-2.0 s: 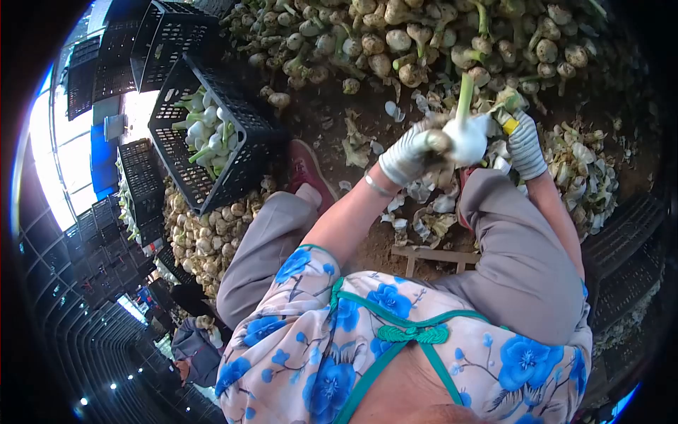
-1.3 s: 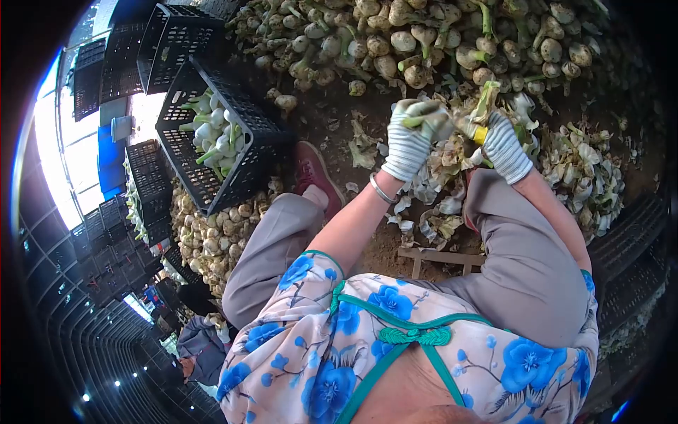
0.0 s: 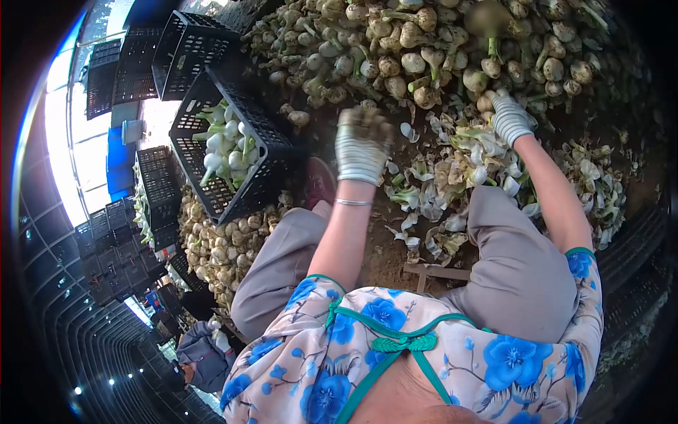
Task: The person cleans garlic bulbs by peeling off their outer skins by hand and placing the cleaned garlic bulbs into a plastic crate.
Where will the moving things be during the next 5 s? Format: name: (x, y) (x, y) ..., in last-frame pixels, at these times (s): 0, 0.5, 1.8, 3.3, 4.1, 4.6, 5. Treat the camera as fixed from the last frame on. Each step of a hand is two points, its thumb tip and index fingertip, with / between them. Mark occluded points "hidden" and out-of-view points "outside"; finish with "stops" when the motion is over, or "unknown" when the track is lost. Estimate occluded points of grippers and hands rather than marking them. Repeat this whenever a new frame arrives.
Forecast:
small knife with yellow handle: hidden hidden (499, 149) hidden hidden (476, 126) (482, 139)
garlic bulb with green stem: (486, 103) (484, 113) (469, 138) (414, 101) (151, 66) hidden hidden
garlic bulb with green stem: hidden hidden hidden hidden (464, 83) (414, 127) (439, 137)
left hand: (350, 109)/(364, 110) (454, 117)/(460, 120) (474, 128)/(483, 129) (396, 92)/(419, 91) (319, 86)/(327, 88) (454, 128)/(437, 102) (431, 111)/(457, 117)
right hand: (495, 110)/(493, 96) (489, 122)/(484, 101) (486, 140)/(481, 130) (510, 186)/(501, 161) (475, 70)/(474, 52) (461, 109)/(459, 106) (468, 124)/(464, 128)

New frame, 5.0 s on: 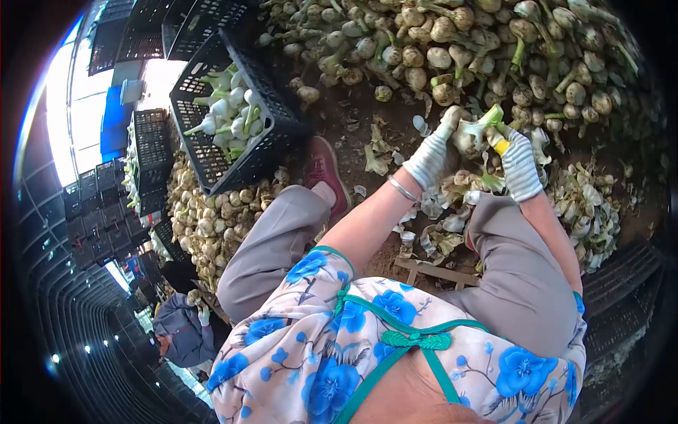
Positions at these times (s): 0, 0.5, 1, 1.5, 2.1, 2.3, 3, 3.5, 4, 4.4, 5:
small knife with yellow handle: (501, 146) (501, 154) (519, 140) (497, 150) (485, 152) (480, 153) (501, 151) (512, 150) (504, 154) (513, 152) (524, 156)
garlic bulb with green stem: (468, 138) (469, 122) (479, 148) (474, 134) (442, 120) (448, 126) (234, 109) hidden hidden hidden hidden
garlic bulb with green stem: hidden hidden hidden hidden hidden hidden (535, 85) (482, 133) (478, 134) (479, 127) (473, 133)
left hand: (457, 109)/(480, 120) (468, 128)/(459, 106) (463, 134)/(491, 129) (442, 123)/(459, 119) (419, 97)/(435, 97) (434, 102)/(452, 104) (396, 87)/(414, 90) (485, 129)/(488, 113) (492, 137)/(482, 113) (484, 113)/(495, 119) (469, 114)/(481, 114)
right hand: (491, 129)/(485, 132) (494, 138)/(490, 128) (509, 130)/(505, 117) (485, 136)/(488, 131) (498, 159)/(489, 129) (471, 143)/(469, 117) (532, 86)/(544, 76) (504, 138)/(506, 128) (499, 144)/(505, 143) (505, 133)/(502, 126) (515, 136)/(502, 131)

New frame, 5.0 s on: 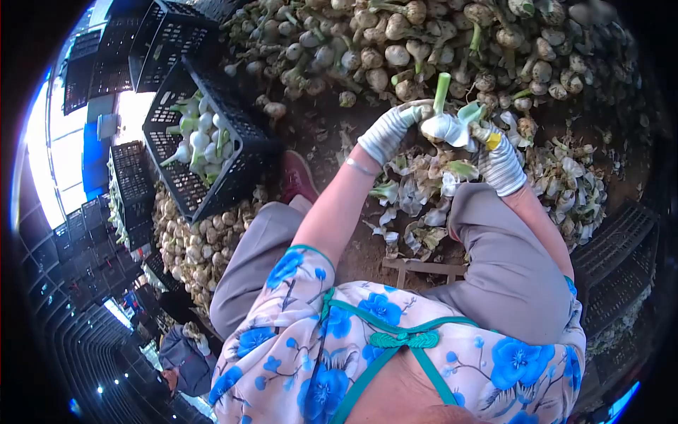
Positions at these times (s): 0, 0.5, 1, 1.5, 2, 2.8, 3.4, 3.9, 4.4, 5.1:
small knife with yellow handle: (493, 141) (470, 139) (465, 147) (448, 185) (524, 128) (495, 148) (494, 154) (499, 152) (489, 139) (468, 160)
garlic bulb with green stem: (438, 126) (424, 125) (428, 123) (382, 97) hidden hidden hidden hidden hidden hidden
garlic bulb with green stem: hidden hidden (526, 129) (526, 129) (523, 125) (450, 140) (458, 138) (448, 132) (445, 112) (434, 121)
left hand: (429, 108)/(443, 106) (419, 108)/(425, 101) (415, 103)/(434, 109) (359, 88)/(380, 91) (330, 94)/(340, 96) (458, 122)/(467, 110) (471, 137)/(460, 109) (438, 97)/(473, 116) (464, 124)/(445, 90) (437, 112)/(429, 100)
right hand: (481, 122)/(467, 119) (465, 131)/(465, 130) (454, 130)/(457, 111) (442, 184)/(443, 172) (523, 118)/(528, 117) (481, 127)/(481, 128) (482, 133)/(478, 129) (481, 133)/(478, 120) (482, 124)/(480, 115) (457, 143)/(451, 132)

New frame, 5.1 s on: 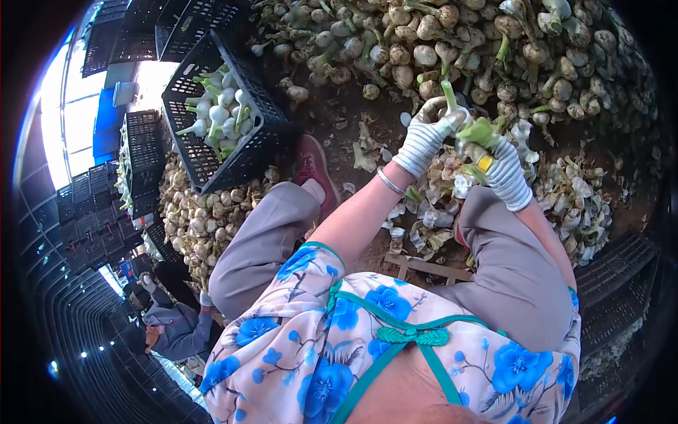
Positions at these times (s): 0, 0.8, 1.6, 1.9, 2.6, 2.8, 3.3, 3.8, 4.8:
small knife with yellow handle: (484, 162) (455, 218) (486, 162) (498, 137) (487, 144) (501, 146) (482, 147) (489, 144) (565, 173)
garlic bulb with green stem: (457, 120) (434, 109) (221, 113) (221, 113) (221, 113) hidden hidden hidden hidden
garlic bulb with green stem: hidden hidden (481, 106) (463, 128) (460, 135) (462, 127) (451, 142) (450, 145) (541, 166)
left hand: (460, 113)/(453, 100) (419, 91)/(434, 94) (449, 93)/(454, 98) (461, 114)/(459, 94) (454, 108)/(469, 127) (455, 127)/(468, 129) (449, 124)/(456, 126) (434, 130)/(456, 136) (548, 141)/(539, 116)
right hand: (475, 145)/(471, 133) (448, 213)/(441, 206) (486, 102)/(487, 91) (485, 124)/(484, 114) (484, 129)/(488, 116) (483, 137)/(480, 121) (473, 145)/(471, 142) (477, 155)/(475, 141) (556, 187)/(572, 155)

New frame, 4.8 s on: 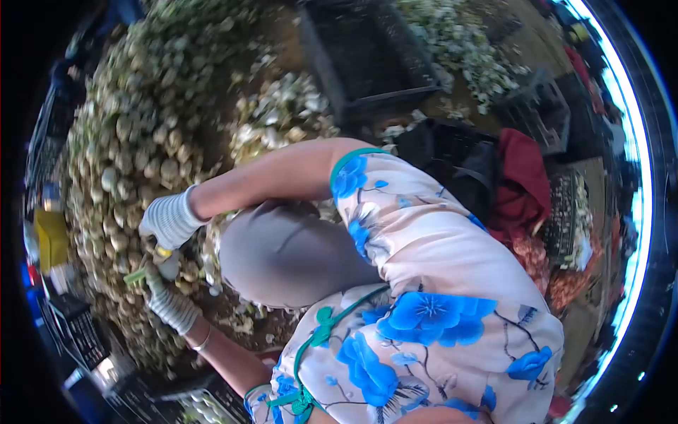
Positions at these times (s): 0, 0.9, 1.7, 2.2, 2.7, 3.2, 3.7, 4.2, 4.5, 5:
small knife with yellow handle: (162, 251) hidden hidden (154, 313) (166, 188) (174, 212) (159, 202) (186, 206) (198, 207) (212, 209)
garlic bulb with green stem: (166, 266) (134, 350) outside (270, 370) hidden hidden hidden hidden hidden hidden
left hand: (148, 272)/(149, 262) (131, 370)/(118, 348) outside (256, 386)/(257, 380) unknown
right hand: (166, 263)/(156, 243) (158, 247)/(144, 243) (449, 420)/(452, 413) (150, 323)/(147, 324) (152, 207)/(153, 196) (160, 234)/(159, 225) (155, 211)/(154, 205) (219, 269)/(202, 267) (235, 253)/(230, 252) (211, 210)/(207, 201)

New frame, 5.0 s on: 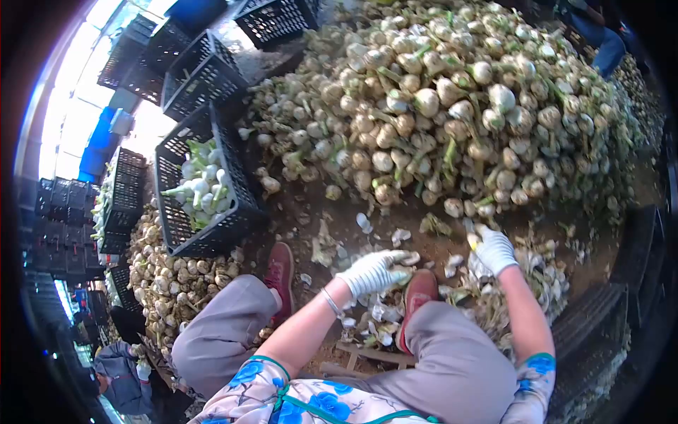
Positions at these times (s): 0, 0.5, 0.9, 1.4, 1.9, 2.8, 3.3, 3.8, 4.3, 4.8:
small knife with yellow handle: (474, 243) (446, 252) (417, 260) (412, 256) (403, 269) (418, 263) (413, 261) (471, 257) (453, 238) (430, 262)
garlic bulb with green stem: hidden (421, 245) (389, 260) (387, 257) (370, 232) (385, 255) (378, 237) (241, 196) hidden hidden
left hand: (409, 272)/(411, 256) (403, 238)/(403, 232) (387, 244)/(395, 234) (375, 231)/(392, 231) (379, 245)/(372, 213) (380, 259)/(396, 236) (372, 223)/(377, 222) (233, 196)/(253, 187) (414, 249)/(411, 219) (393, 234)/(412, 241)
right hand: (474, 245)/(480, 233) (430, 240)/(432, 231) (408, 244)/(403, 246) (408, 247)/(409, 242) (398, 254)/(397, 237) (406, 253)/(410, 251) (411, 256)/(414, 251) (468, 252)/(478, 246) (441, 225)/(436, 227) (418, 248)/(420, 247)

